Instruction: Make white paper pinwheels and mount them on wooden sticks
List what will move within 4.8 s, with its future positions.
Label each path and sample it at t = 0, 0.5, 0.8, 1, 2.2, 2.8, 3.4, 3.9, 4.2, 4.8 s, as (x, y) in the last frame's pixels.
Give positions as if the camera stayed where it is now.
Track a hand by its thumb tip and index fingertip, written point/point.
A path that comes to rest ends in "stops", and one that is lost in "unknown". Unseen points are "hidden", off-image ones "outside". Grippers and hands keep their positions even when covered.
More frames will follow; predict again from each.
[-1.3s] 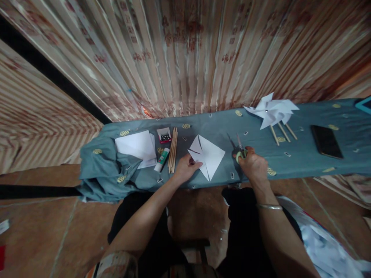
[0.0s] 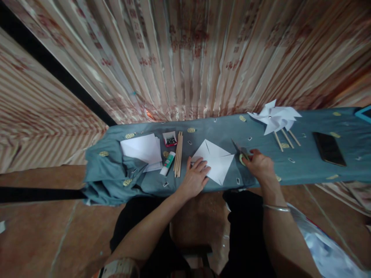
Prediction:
scissors with light green handles: (242, 154) (237, 154) (237, 153) (236, 154) (232, 149) stops
green and white glue stick: (168, 164) (168, 164) (171, 160) (170, 161) (216, 168) (224, 161) (224, 159) (232, 154) stops
white glue stick cap: (164, 171) (164, 171) hidden hidden (211, 178) (213, 167) (212, 163) (207, 161) (189, 154) (189, 152)
left hand: (208, 178)/(211, 170) (194, 169)/(196, 159) (175, 164)/(174, 152) (171, 166)/(171, 154) (220, 169)/(215, 163) (220, 172)/(217, 163) (217, 167)/(215, 158) (211, 164)/(209, 156) (191, 157)/(192, 151) (197, 157)/(201, 148)
right hand: (242, 157)/(249, 153) (238, 158)/(243, 157) (237, 159)/(242, 157) (238, 158)/(241, 157) (221, 160)/(216, 157) (223, 161)/(220, 159) (221, 160)/(218, 153) (229, 154)/(227, 153) (230, 155)/(226, 154) (233, 153)/(230, 155)

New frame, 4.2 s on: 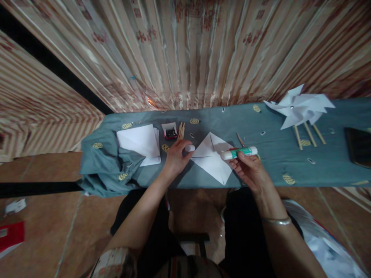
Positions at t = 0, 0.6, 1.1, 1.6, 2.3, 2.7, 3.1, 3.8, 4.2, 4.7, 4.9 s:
green and white glue stick: (240, 153) (240, 152) (234, 151) (230, 150) (225, 149) (224, 150) (224, 152) (227, 154) (230, 153) (230, 151) (229, 150)
left hand: (192, 152)/(193, 146) (198, 153)/(204, 143) (220, 180)/(222, 163) stops
right hand: (237, 153)/(233, 151) (241, 151)/(237, 153) (227, 152)/(230, 149) (223, 153)/(225, 150) (218, 152)/(221, 150) (217, 153)/(220, 151) (216, 155)/(219, 155) (220, 157)/(222, 156) (222, 156)/(224, 154) (223, 154)/(226, 153) (222, 152)/(225, 153)

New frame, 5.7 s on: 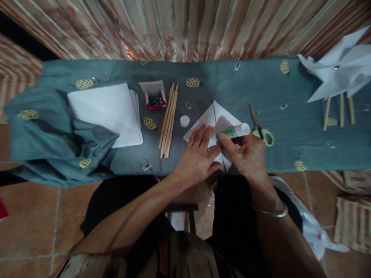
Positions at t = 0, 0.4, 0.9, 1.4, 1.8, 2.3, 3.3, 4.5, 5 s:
green and white glue stick: (232, 132) (264, 128) (253, 131) (248, 141) (255, 144) (254, 144) (222, 144) (151, 132) (150, 136)
white glue stick cap: (184, 121) (184, 121) (197, 129) (215, 139) (224, 143) (223, 144) (202, 148) hidden (144, 148)
left hand: (219, 165)/(223, 147) (218, 165)/(225, 143) (183, 128)/(191, 117) (218, 150)/(213, 133) (229, 157)/(223, 137) (228, 158)/(222, 138) (206, 157)/(205, 142) (151, 144)/(141, 145) (203, 166)/(209, 157)
right hand: (220, 136)/(223, 137) (273, 120)/(256, 128) (258, 127)/(252, 130) (255, 147)/(251, 143) (262, 149)/(256, 144) (258, 150)/(252, 145) (224, 155)/(222, 147) (199, 147)/(197, 136) (237, 150)/(229, 140)

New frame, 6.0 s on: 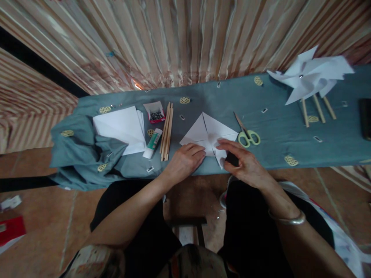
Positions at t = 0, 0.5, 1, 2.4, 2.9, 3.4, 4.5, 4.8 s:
white paper square with diagonal slits: (210, 141) (208, 141) (207, 140) (206, 140) (205, 140) (206, 141) (208, 145) (202, 144)
left hand: (205, 157)/(206, 155) (206, 159)/(207, 157) (204, 159)/(209, 155) (205, 157)/(207, 153) (204, 157)/(207, 154) (204, 158)/(206, 154) (202, 155)/(206, 151) (192, 150)/(198, 146)
right hand: (221, 160)/(214, 150) (215, 153)/(216, 153) (212, 148)/(213, 149) (210, 147)/(207, 142) (212, 148)/(204, 143) (215, 152)/(204, 143) (227, 138)/(223, 126) (226, 140)/(224, 131)

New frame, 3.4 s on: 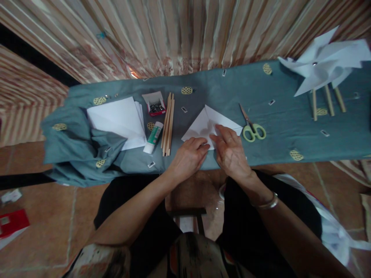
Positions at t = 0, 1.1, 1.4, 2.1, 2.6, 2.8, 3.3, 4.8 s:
left hand: (207, 153)/(209, 148) (205, 150)/(210, 146) (195, 145)/(201, 140) (209, 163)/(206, 157) (207, 161)/(205, 160) (207, 163)/(206, 162) (208, 163)/(213, 155) (206, 161)/(207, 156)
right hand: (218, 147)/(207, 137) (231, 131)/(227, 119) (231, 134)/(228, 124) (227, 145)/(227, 136) (223, 157)/(217, 146) (222, 160)/(219, 155) (213, 146)/(213, 145) (207, 142)/(209, 143)

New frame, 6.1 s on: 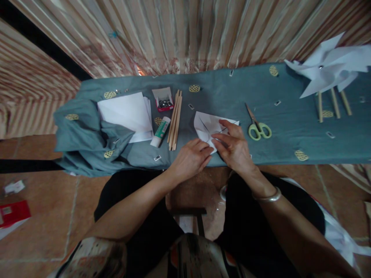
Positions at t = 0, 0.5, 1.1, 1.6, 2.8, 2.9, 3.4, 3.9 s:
left hand: (211, 157)/(212, 152) (212, 157)/(212, 153) (211, 158)/(211, 153) (212, 158)/(213, 150) (202, 145)/(207, 137) (201, 144)/(207, 134) (216, 156)/(218, 148) (213, 157)/(214, 151)
right hand: (214, 140)/(210, 138) (215, 146)/(208, 138) (215, 149)/(205, 137) (232, 130)/(232, 115) (238, 138)/(236, 131) (236, 140)/(235, 133) (235, 137)/(234, 132) (229, 149)/(227, 144)

